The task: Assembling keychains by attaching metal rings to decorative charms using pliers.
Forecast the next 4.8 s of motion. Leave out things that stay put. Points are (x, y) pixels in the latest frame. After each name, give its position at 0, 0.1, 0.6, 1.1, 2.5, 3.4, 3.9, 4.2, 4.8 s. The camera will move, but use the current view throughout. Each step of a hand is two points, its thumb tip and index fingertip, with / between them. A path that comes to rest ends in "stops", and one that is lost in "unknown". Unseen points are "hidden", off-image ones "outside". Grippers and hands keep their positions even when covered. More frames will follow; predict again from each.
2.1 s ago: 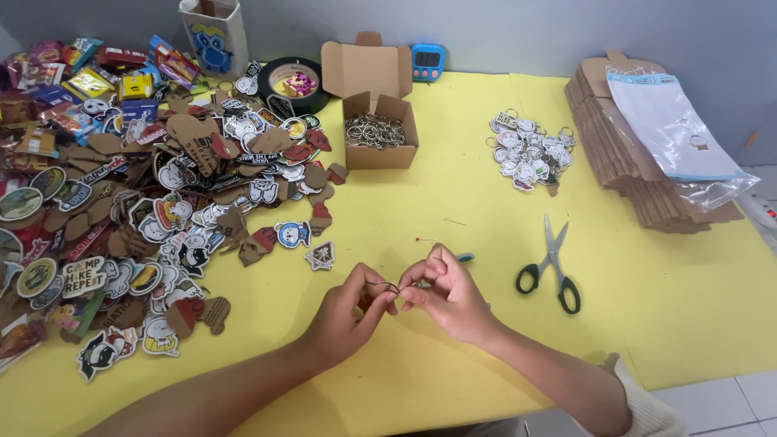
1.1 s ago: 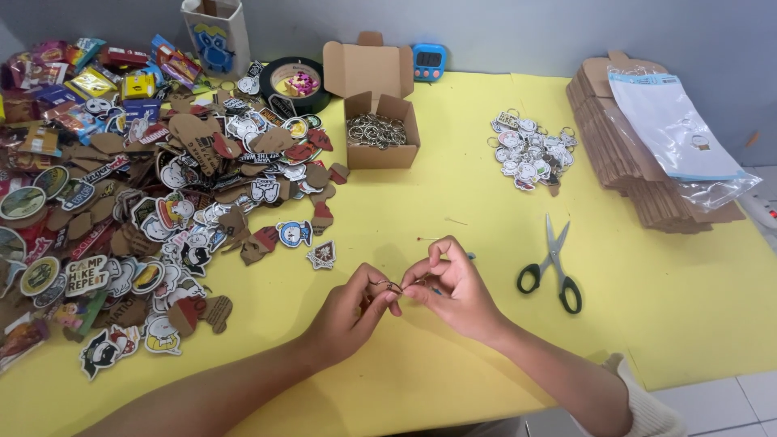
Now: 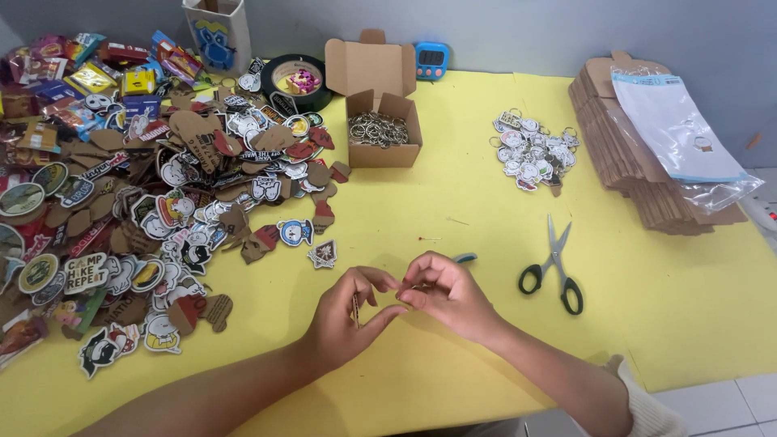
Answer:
metal key ring with chain: (416, 288) (415, 288) (416, 290) (417, 294) (408, 290) (401, 302) (403, 291) (406, 299) (415, 289)
white cartoon charm with brown backing: (356, 310) (357, 313) (353, 306) (355, 314) (366, 297) (366, 297) (366, 301) (369, 294) (375, 281)
left hand: (398, 310)/(365, 304) (397, 305)/(362, 308) (392, 300)/(385, 297) (389, 304)/(359, 312) (394, 290)/(395, 289) (396, 290)/(396, 291) (390, 294)/(392, 286) (391, 287)/(384, 292) (383, 288)/(379, 276)
right hand: (402, 296)/(409, 284) (402, 298)/(412, 283) (402, 302)/(400, 292) (404, 306)/(404, 308) (403, 296)/(403, 286) (399, 302)/(400, 283) (400, 291)/(401, 291) (406, 287)/(407, 288) (417, 279)/(419, 280)

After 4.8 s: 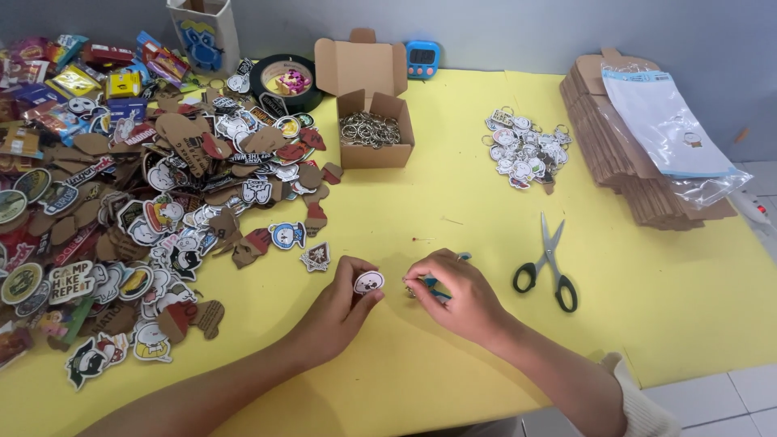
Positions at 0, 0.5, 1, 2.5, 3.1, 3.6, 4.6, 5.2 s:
white cartoon charm with brown backing: (369, 283) (386, 295) (388, 295) (379, 297) (376, 295) (381, 296) (372, 297) (369, 296)
left hand: (377, 290)/(372, 277) (386, 300)/(386, 303) (389, 298)/(390, 297) (393, 301)/(388, 303) (389, 295)/(388, 291) (391, 301)/(393, 282) (389, 295)/(392, 287) (384, 295)/(386, 286)
right hand: (410, 281)/(413, 282) (406, 283)/(409, 283) (407, 284)/(411, 284) (400, 290)/(416, 305) (400, 296)/(401, 293) (406, 289)/(408, 291) (396, 294)/(401, 290) (394, 295)/(394, 290)

